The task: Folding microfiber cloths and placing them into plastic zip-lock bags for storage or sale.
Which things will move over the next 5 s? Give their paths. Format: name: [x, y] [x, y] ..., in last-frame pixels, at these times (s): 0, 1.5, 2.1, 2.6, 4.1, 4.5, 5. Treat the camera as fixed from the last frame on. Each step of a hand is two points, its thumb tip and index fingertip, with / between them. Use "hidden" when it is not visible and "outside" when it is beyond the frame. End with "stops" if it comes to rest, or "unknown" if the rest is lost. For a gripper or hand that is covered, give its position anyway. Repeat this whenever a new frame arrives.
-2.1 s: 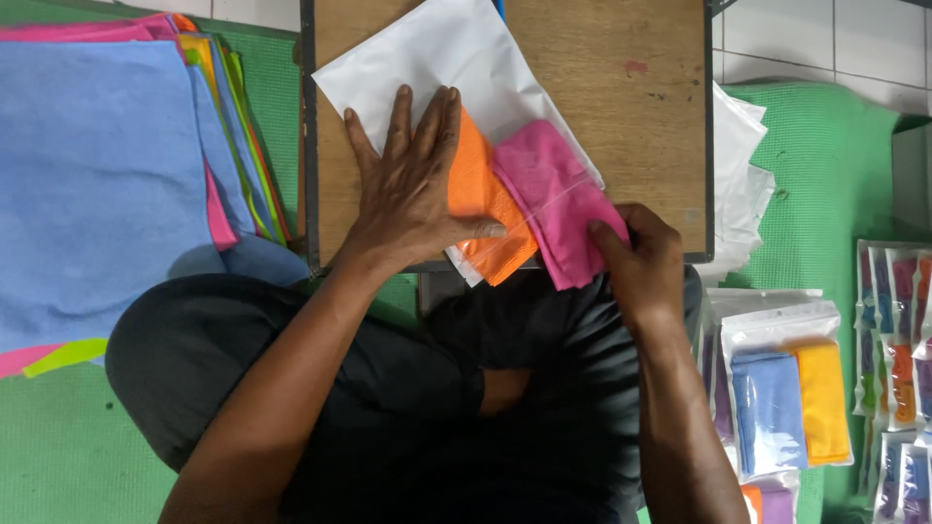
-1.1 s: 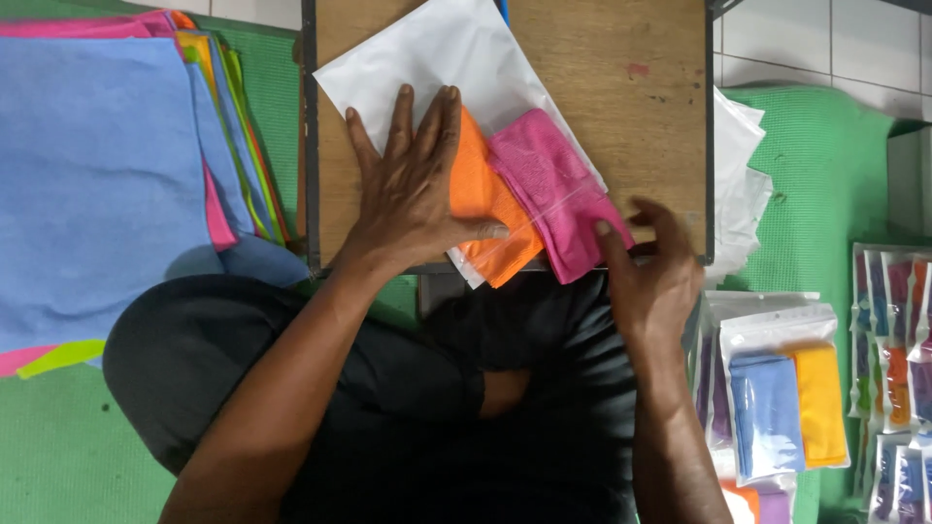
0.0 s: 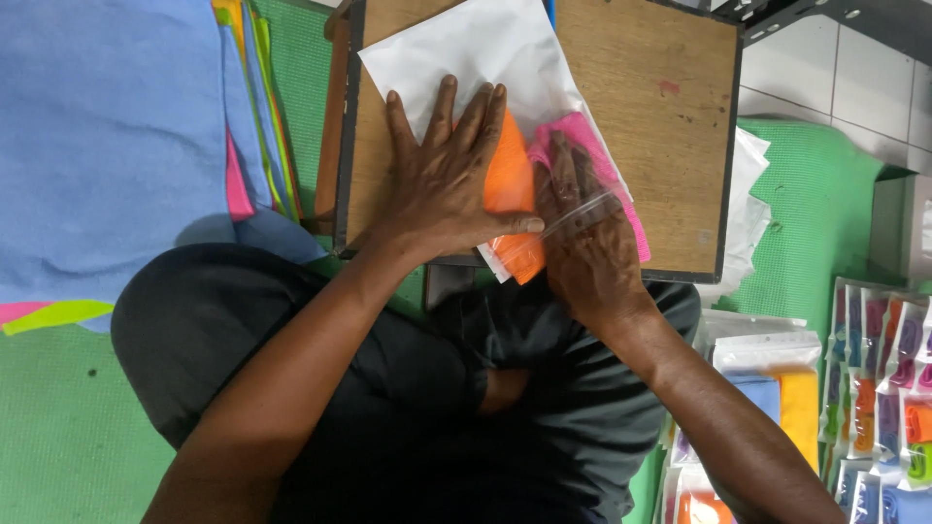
white and clear zip-lock bag: [495, 125] [505, 118] [501, 111] [495, 99] [475, 82] [470, 79] [459, 73]
folded pink microfiber cloth: [588, 183] [569, 169] [569, 168] [555, 155] [535, 120] [530, 112] [515, 86]
folded orange microfiber cloth: [507, 192] [511, 192] [485, 157] [473, 150] [449, 111] [437, 103] [431, 104]
left hand: [546, 231]/[501, 89] [540, 235]/[505, 89] [576, 285]/[598, 191] [562, 219]/[585, 190] [478, 216]/[511, 120] [488, 188]/[504, 120] [487, 191]/[486, 108]
right hand: [544, 215]/[538, 158] [584, 251]/[568, 202] [589, 268]/[587, 216] [565, 251]/[565, 212] [518, 201]/[527, 165] [518, 203]/[510, 158] [504, 173]/[500, 108]

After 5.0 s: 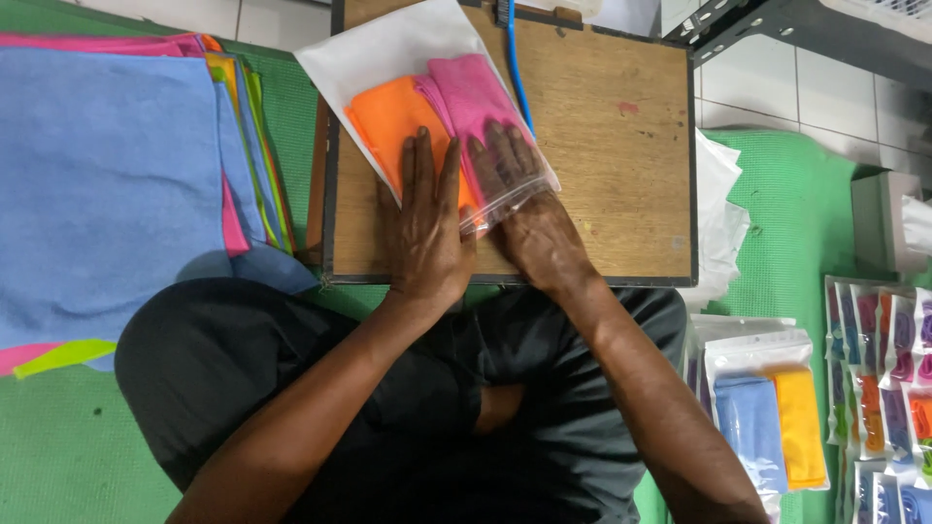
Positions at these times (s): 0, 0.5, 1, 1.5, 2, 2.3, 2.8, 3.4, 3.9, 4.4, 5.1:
white and clear zip-lock bag: [430, 114] [427, 109] [433, 112] [432, 98] [423, 96] [425, 95] [433, 109] [451, 139] [464, 152] [470, 159] [463, 162]
folded pink microfiber cloth: [481, 122] [484, 118] [490, 130] [475, 94] [464, 85] [464, 82] [472, 96] [480, 112] [487, 121] [491, 134] [475, 131]
folded orange microfiber cloth: [406, 143] [405, 138] [405, 136] [389, 100] [380, 93] [381, 91] [389, 106] [402, 127] [433, 158] [436, 177] [426, 180]
left hand: [465, 217]/[456, 143] [477, 223]/[461, 141] [491, 206]/[489, 154] [491, 197]/[488, 143] [443, 192]/[434, 114] [431, 202]/[432, 125] [493, 261]/[480, 156] [505, 239]/[512, 171] [418, 93]/[392, 49] [416, 124]/[406, 92] [395, 113]/[390, 92]
right hand: [478, 200]/[469, 142] [503, 212]/[494, 181] [477, 260]/[464, 230] [453, 235]/[442, 205] [477, 212]/[474, 179] [496, 199]/[490, 173] [511, 237]/[498, 203] [480, 188]/[469, 141] [476, 198]/[466, 150] [591, 180]/[587, 198] [478, 179]/[453, 151]

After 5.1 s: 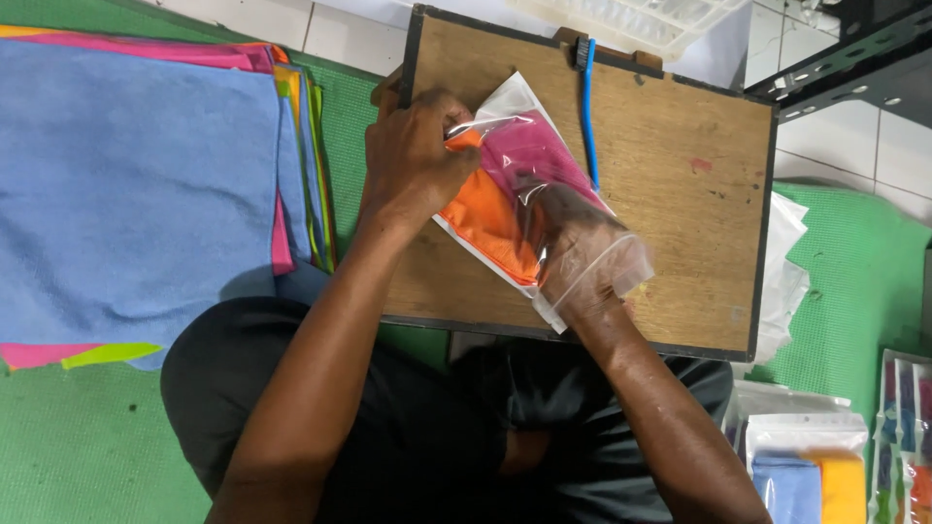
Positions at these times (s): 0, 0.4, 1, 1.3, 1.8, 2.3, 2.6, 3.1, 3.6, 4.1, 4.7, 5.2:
white and clear zip-lock bag: [527, 201] [529, 206] [526, 208] [529, 207] [527, 210] [526, 209] [527, 209] [528, 211] [536, 203] [540, 206] [760, 296] [755, 262]
folded pink microfiber cloth: [542, 169] [537, 169] [545, 171] [544, 169] [549, 175] [544, 175] [547, 181] [551, 193] [553, 178] [546, 178] [672, 292] [686, 252]
folded orange microfiber cloth: [486, 215] [489, 216] [483, 219] [486, 213] [487, 218] [488, 217] [486, 224] [496, 228] [496, 222] [502, 240] [782, 383] [745, 332]
left hand: [468, 148]/[464, 125] [475, 145]/[467, 123] [475, 145]/[470, 122] [474, 143]/[470, 122] [481, 150]/[475, 124] [480, 143]/[473, 125] [494, 152]/[471, 129] [482, 148]/[476, 126] [521, 202]/[470, 100] [511, 221]/[448, 104] [619, 350]/[597, 263] [594, 284]/[598, 258]
right hand: [538, 217]/[516, 186] [539, 207]/[545, 246] [504, 193]/[502, 178] [520, 178]/[520, 214] [525, 178]/[506, 162] [517, 181]/[508, 159] [495, 237]/[496, 166] [590, 302]/[587, 252] [596, 282]/[588, 291] [631, 305]/[613, 274] outside outside

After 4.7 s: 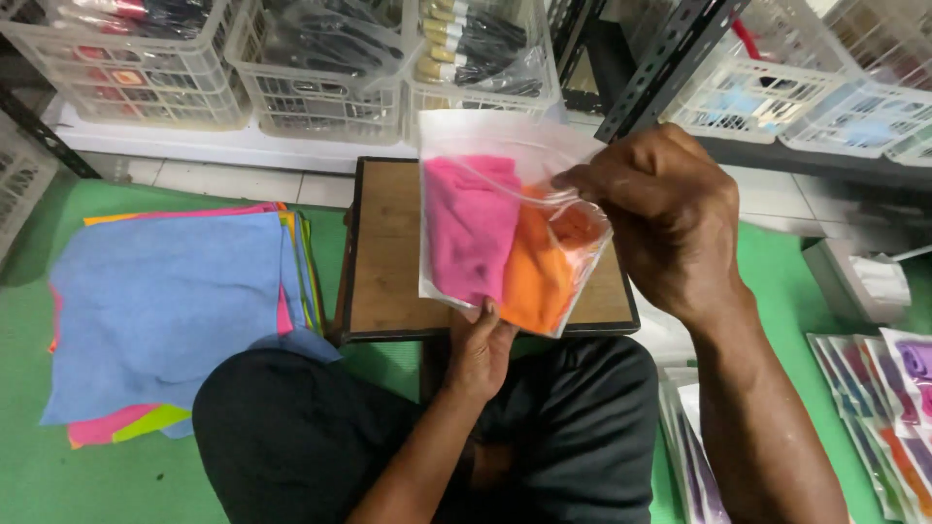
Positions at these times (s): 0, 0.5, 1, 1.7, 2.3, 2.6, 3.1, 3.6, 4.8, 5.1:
white and clear zip-lock bag: [510, 218] [534, 221] [486, 250] [485, 272] [481, 280] [476, 278] [484, 288] [479, 290] [475, 288] [469, 283]
folded pink microfiber cloth: [470, 227] [498, 225] [468, 239] [474, 263] [467, 263] [464, 260] [473, 268] [469, 268] [467, 266] [461, 259]
folded orange microfiber cloth: [545, 262] [549, 262] [478, 293] [469, 310] [477, 317] [472, 315] [478, 321] [476, 322] [472, 318] [467, 311]
left hand: [495, 301]/[479, 262] [484, 278]/[489, 268] [431, 267]/[425, 254] [432, 274]/[425, 256] [432, 262]/[417, 262] [431, 260]/[415, 262] [442, 268]/[428, 264] [440, 267]/[427, 267] [451, 298]/[432, 262] [441, 290]/[422, 259]
right hand: [579, 174]/[562, 179] [649, 190]/[623, 208] [563, 267]/[563, 270] [518, 303]/[526, 289] [510, 300]/[520, 301] [520, 285]/[521, 282] [539, 294]/[546, 291] [529, 307]/[532, 290] [535, 283]/[519, 270] [521, 307]/[519, 292]

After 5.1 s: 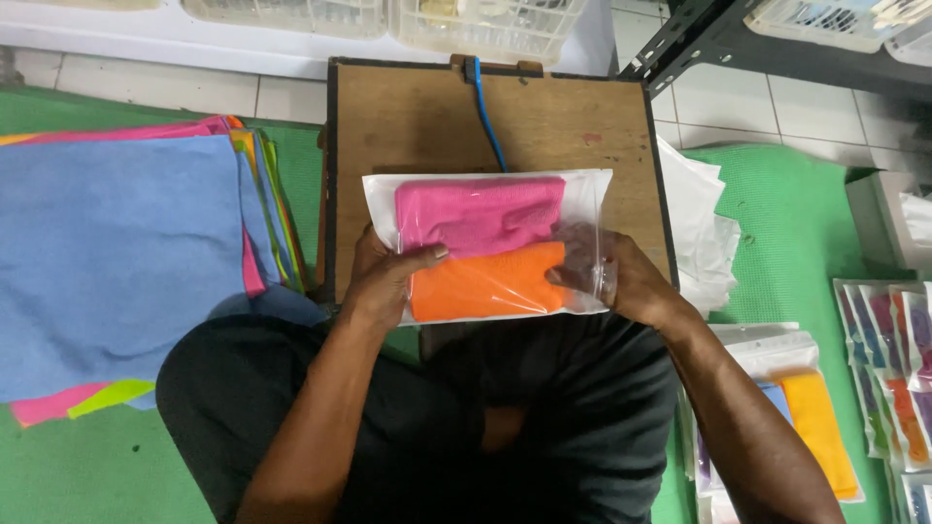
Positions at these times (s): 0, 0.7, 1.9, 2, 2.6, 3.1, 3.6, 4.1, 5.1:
white and clear zip-lock bag: [489, 246] [500, 265] [515, 221] [505, 236] [546, 263] [484, 245] [464, 191] [414, 136] [388, 113]
folded pink microfiber cloth: [479, 215] [484, 229] [456, 231] [458, 250] [481, 283] [442, 265] [417, 210] [374, 158] [354, 143]
folded orange microfiber cloth: [486, 282] [493, 302] [566, 268] [559, 258] [576, 322] [509, 286] [482, 240] [439, 185] [417, 155]
left hand: [453, 255]/[428, 212] [458, 258]/[435, 213] [403, 270]/[436, 231] [410, 290]/[395, 241] [497, 193]/[462, 163] [459, 165]/[452, 159] [444, 92]/[442, 88] [366, 32]/[367, 30] [330, 38]/[335, 39]
right hand: [555, 280]/[553, 260] [553, 251]/[552, 234] [693, 269]/[681, 274] [681, 239]/[681, 238] [722, 200]/[701, 209] [588, 194]/[577, 191] [573, 159]/[567, 154] [486, 88]/[474, 73] [419, 46]/[419, 46]

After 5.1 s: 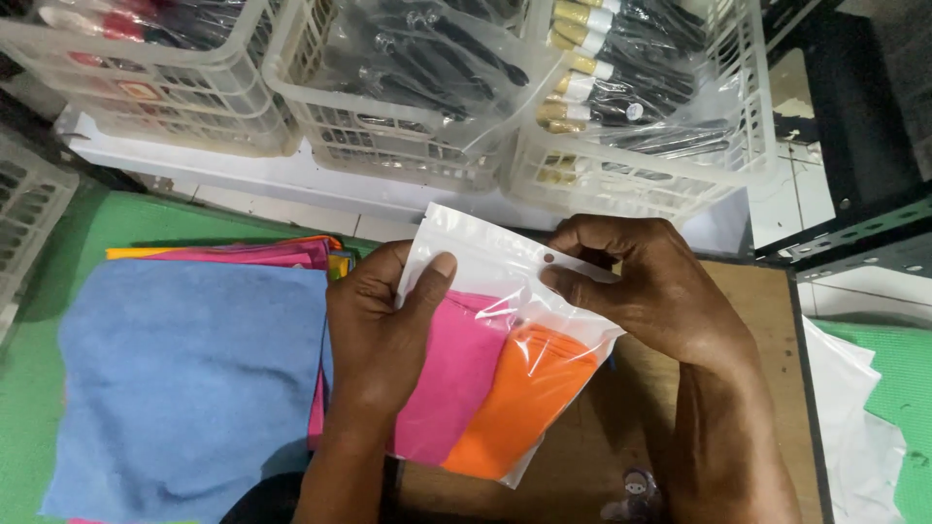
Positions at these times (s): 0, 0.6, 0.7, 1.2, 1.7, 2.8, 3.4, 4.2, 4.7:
white and clear zip-lock bag: [495, 344] [505, 351] [508, 354] [518, 366] [528, 375] [541, 387] [531, 376] [476, 312] [463, 304]
folded pink microfiber cloth: [451, 376] [463, 381] [466, 383] [479, 392] [489, 398] [506, 401] [501, 394] [430, 350] [413, 343]
folded orange microfiber cloth: [521, 402] [529, 408] [532, 412] [541, 420] [554, 429] [563, 441] [559, 432] [517, 358] [515, 345]
left hand: [446, 260]/[451, 254] [465, 269]/[469, 259] [469, 272]/[475, 253] [485, 280]/[489, 270] [506, 287]/[512, 287] [523, 290]/[532, 307] [506, 285]/[510, 277] [368, 249]/[377, 253] [338, 241]/[348, 233]
right hand: [541, 276]/[540, 273] [548, 279]/[546, 261] [539, 282]/[535, 262] [535, 288]/[534, 278] [528, 278]/[525, 272] [526, 278]/[529, 284] [525, 275]/[544, 287] [577, 262]/[582, 267] [583, 220]/[582, 222]

